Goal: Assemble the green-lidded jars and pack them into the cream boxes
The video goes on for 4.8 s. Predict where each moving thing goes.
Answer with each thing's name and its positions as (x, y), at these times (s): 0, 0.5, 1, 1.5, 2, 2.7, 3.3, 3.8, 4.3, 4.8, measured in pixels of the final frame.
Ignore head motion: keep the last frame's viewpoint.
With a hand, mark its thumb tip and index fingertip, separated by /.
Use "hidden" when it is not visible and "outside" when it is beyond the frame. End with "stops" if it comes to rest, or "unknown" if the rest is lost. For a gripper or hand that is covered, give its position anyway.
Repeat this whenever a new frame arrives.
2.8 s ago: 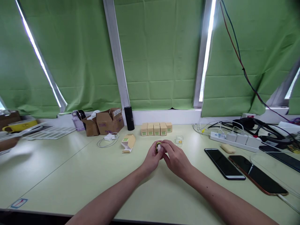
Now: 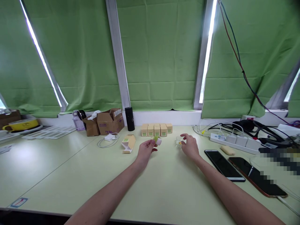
green lid with white insert: (157, 140) (157, 140) (155, 139) (155, 139) (158, 140) (160, 142) (161, 143) stops
small clear jar: (179, 142) (180, 142) (174, 140) (170, 144) (167, 146) (165, 147) stops
left hand: (155, 140)/(158, 142) (155, 139)/(158, 142) (153, 139)/(156, 141) (153, 138)/(156, 141) (156, 140)/(157, 141) (159, 142)/(158, 142) (161, 144)/(160, 143) (160, 144)/(159, 141) (164, 150)/(160, 140) (162, 150)/(160, 139)
right hand: (182, 142)/(180, 137) (182, 146)/(180, 142) (173, 140)/(178, 138) (174, 138)/(171, 139) (168, 148)/(170, 139) (167, 147)/(167, 141) (166, 148)/(167, 140) (165, 148)/(167, 139) (166, 145)/(167, 137) (168, 143)/(166, 139)

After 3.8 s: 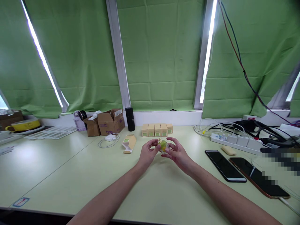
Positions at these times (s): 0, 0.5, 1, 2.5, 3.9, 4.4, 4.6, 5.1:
green lid with white insert: (163, 144) (165, 142) (164, 143) (165, 146) (160, 149) stops
small clear jar: (164, 148) (165, 147) (164, 147) (166, 148) (160, 155) stops
cream cardboard box: (129, 143) (129, 143) (129, 143) (129, 143) (129, 143) (130, 141) (131, 141) (156, 135)
left hand: (161, 144)/(160, 141) (165, 151)/(161, 140) (162, 150)/(160, 140) (165, 152)/(162, 142) (159, 153)/(156, 141) (133, 142)/(126, 134) (133, 143)/(129, 136) (158, 142)/(154, 131)
right hand: (166, 149)/(168, 140) (167, 146)/(168, 138) (168, 144)/(167, 139) (164, 154)/(169, 135) (166, 156)/(169, 142) (165, 152)/(169, 142) (165, 151)/(169, 142) (165, 145)/(167, 140)

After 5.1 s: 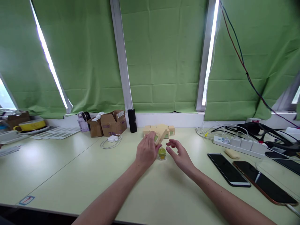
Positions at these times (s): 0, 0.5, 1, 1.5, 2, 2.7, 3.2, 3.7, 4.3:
cream cardboard box: (159, 137) (169, 139) (165, 149) (165, 151) (159, 140) (162, 144) (164, 144) stops
left hand: (160, 144)/(156, 133) (164, 152)/(164, 140) (157, 150)/(160, 141) (162, 155)/(161, 145) (156, 144)/(153, 133) (157, 142)/(156, 138) (163, 150)/(161, 140) stops
right hand: (167, 146)/(169, 142) (168, 147)/(172, 140) (175, 152)/(169, 147) (173, 153)/(173, 144) (172, 153)/(172, 140) (169, 151)/(165, 141) (169, 148)/(166, 139) stops

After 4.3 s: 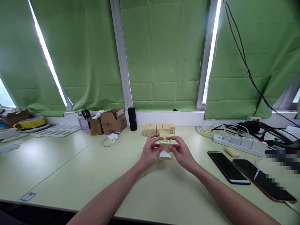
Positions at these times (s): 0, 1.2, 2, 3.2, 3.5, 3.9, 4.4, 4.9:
cream cardboard box: (165, 143) (165, 142) (163, 140) (163, 140) (163, 142) (165, 138) (159, 136) (151, 135)
left hand: (163, 147)/(163, 140) (166, 152)/(163, 136) (162, 146)/(161, 138) (163, 146)/(161, 141) (162, 146)/(162, 139) (161, 145)/(162, 137) (159, 142)/(153, 132) (150, 138)/(145, 131)
right hand: (169, 145)/(167, 140) (170, 145)/(168, 138) (171, 145)/(167, 140) (168, 146)/(166, 141) (169, 145)/(167, 139) (171, 143)/(167, 137) (167, 153)/(166, 137) (167, 154)/(164, 142)

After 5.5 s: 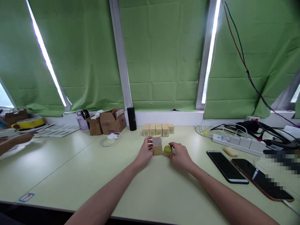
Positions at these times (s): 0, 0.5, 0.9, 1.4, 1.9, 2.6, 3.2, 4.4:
green lid with white insert: (168, 149) (172, 147) (175, 137) (175, 135) (171, 138) (168, 143) (165, 148) (164, 153)
small clear jar: (168, 154) (172, 152) (173, 140) (171, 137) (169, 141) (166, 146) (164, 151) hidden
cream cardboard box: (157, 148) (160, 149) (161, 152) (164, 155) (164, 156) stops
left hand: (156, 148)/(153, 139) (158, 146)/(159, 143) stops
right hand: (173, 153)/(168, 146) (175, 150)/(171, 145) (174, 140)/(175, 135) (176, 138)/(179, 132) (173, 141)/(176, 134) (170, 146)/(171, 138) (168, 153)/(167, 147) (166, 150)/(163, 153)

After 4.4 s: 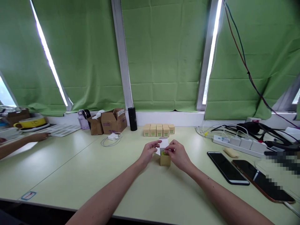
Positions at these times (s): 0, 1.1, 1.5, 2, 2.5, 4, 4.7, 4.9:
left hand: (157, 151)/(162, 143) (157, 150)/(162, 142) (161, 149)/(162, 142) (164, 149)/(161, 143) (164, 150)/(160, 143) (164, 150)/(161, 149) (161, 151)/(162, 149) (158, 150)/(160, 149)
right hand: (167, 150)/(163, 153) (173, 147)/(171, 142) (172, 148)/(172, 142) (170, 148)/(172, 142) (167, 149)/(170, 144) (167, 150)/(168, 145) (171, 151)/(169, 151) (171, 152)/(169, 151)

